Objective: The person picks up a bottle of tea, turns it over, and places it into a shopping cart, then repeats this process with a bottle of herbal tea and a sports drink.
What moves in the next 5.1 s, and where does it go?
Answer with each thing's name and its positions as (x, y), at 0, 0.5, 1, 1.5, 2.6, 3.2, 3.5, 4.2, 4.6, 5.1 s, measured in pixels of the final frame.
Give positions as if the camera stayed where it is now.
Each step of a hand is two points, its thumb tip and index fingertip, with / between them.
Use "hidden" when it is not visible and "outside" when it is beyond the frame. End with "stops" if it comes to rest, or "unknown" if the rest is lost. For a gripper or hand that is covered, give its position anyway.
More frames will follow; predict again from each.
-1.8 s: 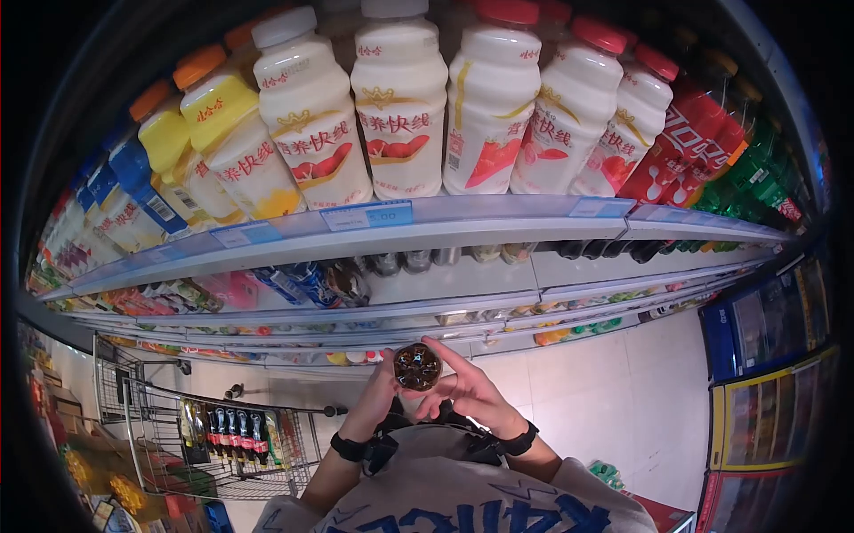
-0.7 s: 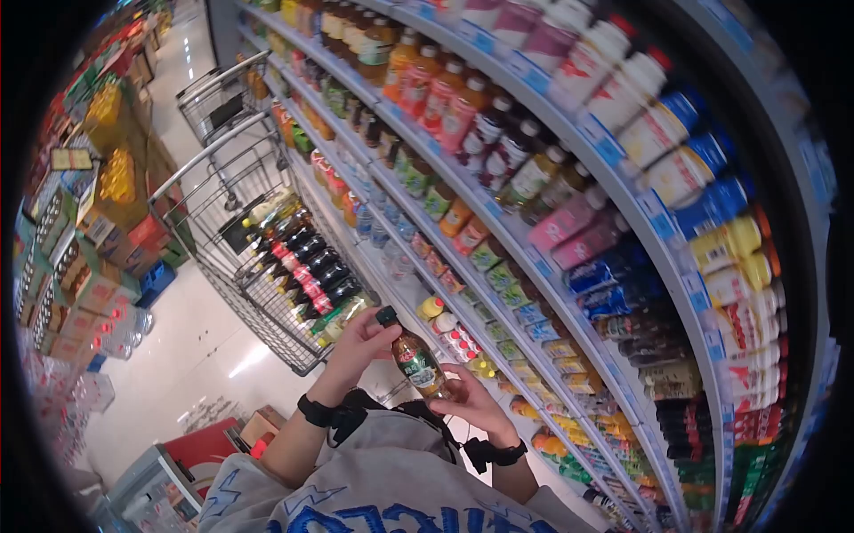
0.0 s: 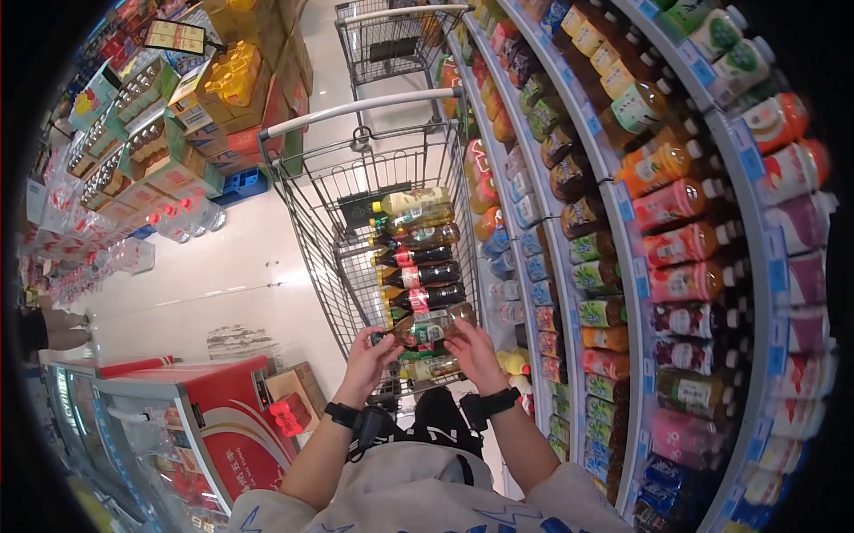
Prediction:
amber tea bottle with green label: (428, 329) (427, 260) stops
amber tea bottle with green label: (654, 517) (654, 517) (654, 517) (654, 517) (654, 517) (654, 517) (653, 518) outside outside outside
left hand: (391, 338)/(386, 331) (404, 260)/(402, 262) (409, 259)/(400, 262) (415, 330)/(414, 328) (571, 511)/(572, 502) outside/(659, 527) outside/(662, 524) outside outside outside
right hand: (460, 323)/(455, 319) (445, 250)/(437, 262) (451, 249)/(440, 270) (468, 331)/(458, 336) outside/(587, 529) outside (645, 529)/(663, 528) outside outside outside

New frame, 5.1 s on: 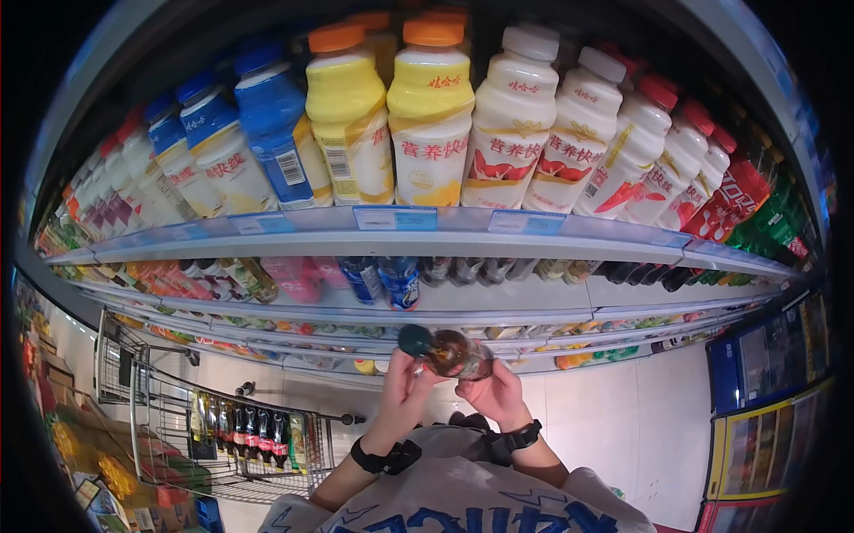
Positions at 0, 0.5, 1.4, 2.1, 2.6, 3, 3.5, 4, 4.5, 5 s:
amber tea bottle with green label: (451, 354) (429, 367) (426, 360) (423, 356) (421, 361) (427, 357) (422, 353) (425, 348) (462, 373) (462, 369)
left hand: (436, 375)/(427, 343) (403, 368)/(411, 338) (395, 355)/(411, 338) (396, 357)/(403, 337) (395, 363)/(408, 337) (390, 364)/(404, 338) (395, 359)/(403, 335) (394, 353)/(404, 331) (461, 397)/(455, 355) (452, 350)/(450, 323)
right hand: (501, 359)/(472, 342) (499, 348)/(453, 366) (489, 357)/(449, 377) (493, 354)/(452, 372) (490, 385)/(461, 357) (494, 378)/(456, 363) (496, 356)/(453, 356) (490, 354)/(448, 362) (471, 355)/(442, 361) (522, 381)/(457, 418)

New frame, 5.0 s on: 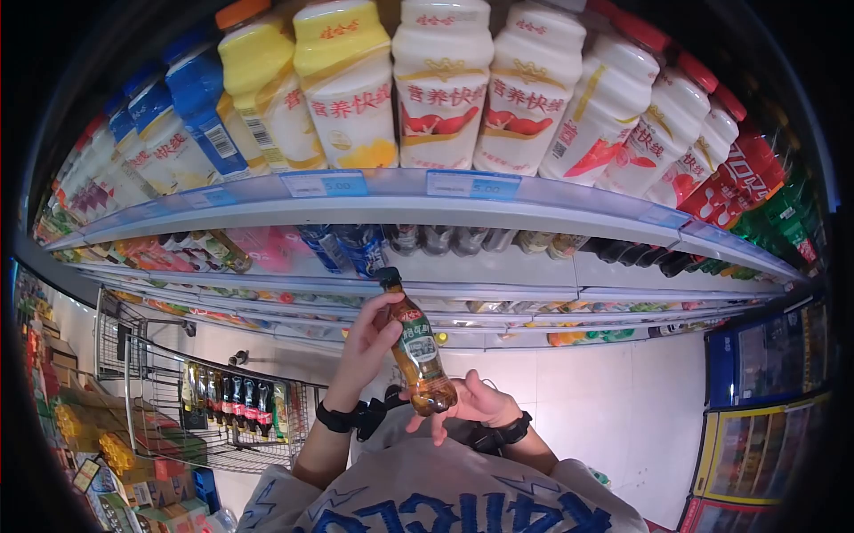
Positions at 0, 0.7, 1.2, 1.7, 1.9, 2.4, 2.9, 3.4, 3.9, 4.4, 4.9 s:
amber tea bottle with green label: (416, 346) (427, 389) (305, 456) (216, 476) (211, 460) (215, 404) (223, 394) stops
left hand: (400, 327)/(401, 297) (391, 367)/(417, 360) (259, 438)/(279, 424) (199, 490)/(196, 487) (191, 482)/(194, 476) (210, 423)/(212, 422) (219, 410)/(224, 413) (225, 416)/(230, 420) (232, 451)/(238, 449) (242, 456)/(247, 450) (313, 393)/(320, 386)
right hand: (477, 366)/(408, 400) (508, 395)/(419, 430) (313, 455)/(308, 494) (229, 474)/(241, 491) (212, 440)/(222, 451) (208, 389)/(216, 395) (210, 381)/(228, 391) (217, 386)/(225, 389) (246, 410)/(254, 412) (291, 427)/(295, 426) (370, 385)/(366, 384)

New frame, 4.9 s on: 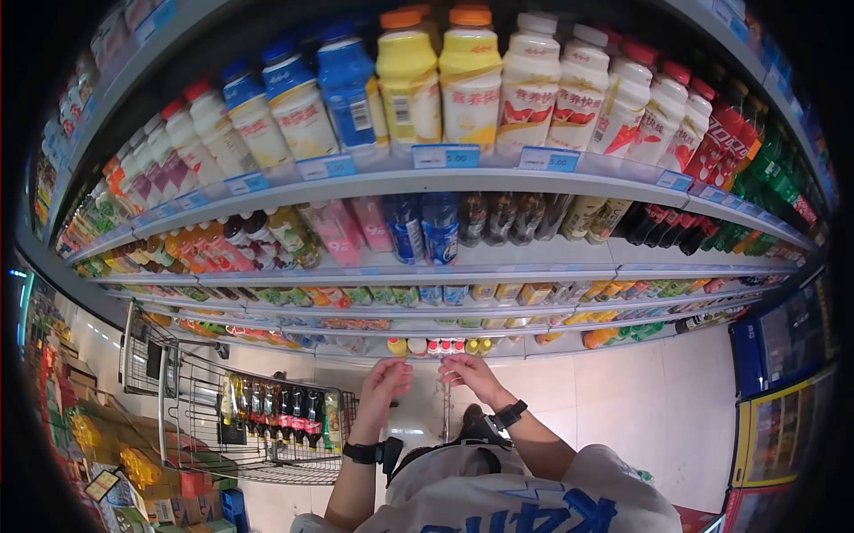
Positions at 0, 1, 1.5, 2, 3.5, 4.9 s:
blue sports drink bottle: (440, 227) (442, 231) (443, 287) (444, 325) (421, 315) (408, 324)
left hand: (398, 367)/(403, 361) (450, 242)/(421, 209) (459, 292)/(429, 252) (454, 341)/(425, 288) (372, 303)/(400, 283) (368, 316)/(391, 285)
right hand: (447, 362)/(441, 364) (432, 252)/(460, 222) (443, 300)/(463, 259) (493, 311)/(453, 329) (497, 323)/(442, 328) (497, 329)/(440, 326)

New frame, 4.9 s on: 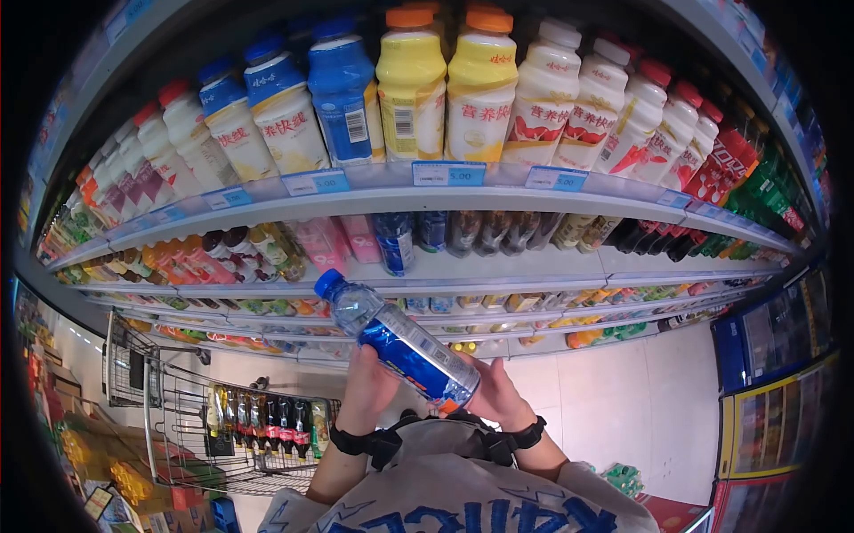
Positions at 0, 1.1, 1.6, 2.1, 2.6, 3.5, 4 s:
blue sports drink bottle: (404, 346) (396, 350) (440, 379) (447, 356) (485, 349) (390, 412) (301, 485)
left hand: (366, 347)/(386, 309) (351, 357)/(380, 313) (426, 418)/(434, 350) (436, 343)/(401, 289) (440, 329)/(452, 316) (323, 404)/(352, 389) (257, 489)/(268, 481)
right hand: (499, 355)/(439, 351) (465, 396)/(419, 379) (452, 414)/(425, 361) (477, 400)/(444, 367) (576, 352)/(501, 323) (441, 408)/(414, 395) (321, 476)/(321, 475)

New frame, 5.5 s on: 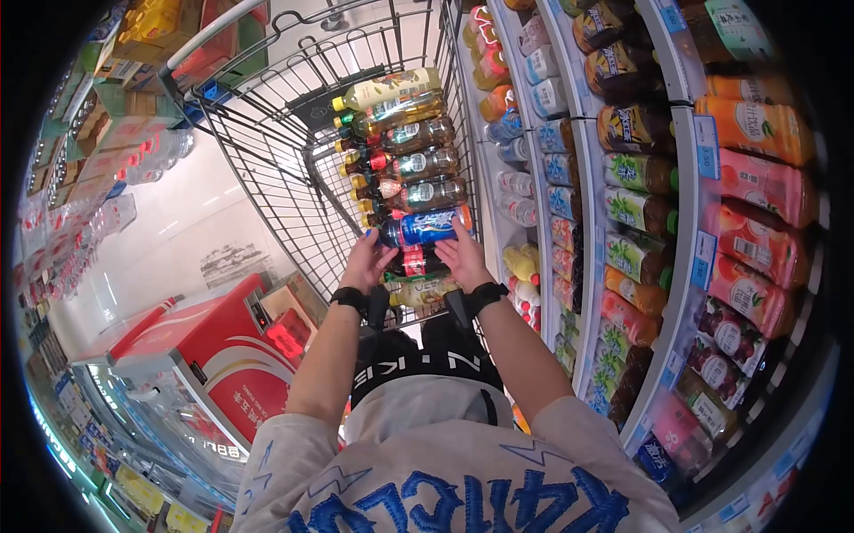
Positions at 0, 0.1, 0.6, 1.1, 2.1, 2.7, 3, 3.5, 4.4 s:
blue sports drink bottle: (659, 461) (659, 461) (659, 461) (659, 461) (659, 461) (659, 461) (661, 461) (642, 470) (596, 502)
left hand: (374, 227)/(381, 230) (376, 226)/(383, 230) (378, 254)/(374, 249) (349, 366)/(356, 355) (537, 478)/(540, 467) (641, 517)/(660, 508) (648, 510)/(674, 504) (628, 513)/(658, 504) outside/(623, 524)
right hand: (456, 218)/(448, 226) (458, 218)/(451, 229) (455, 256)/(446, 263) (419, 384)/(413, 379) (540, 468)/(536, 458) (630, 501)/(640, 497) (646, 475)/(660, 476) (634, 485)/(649, 488) outside/(590, 521)

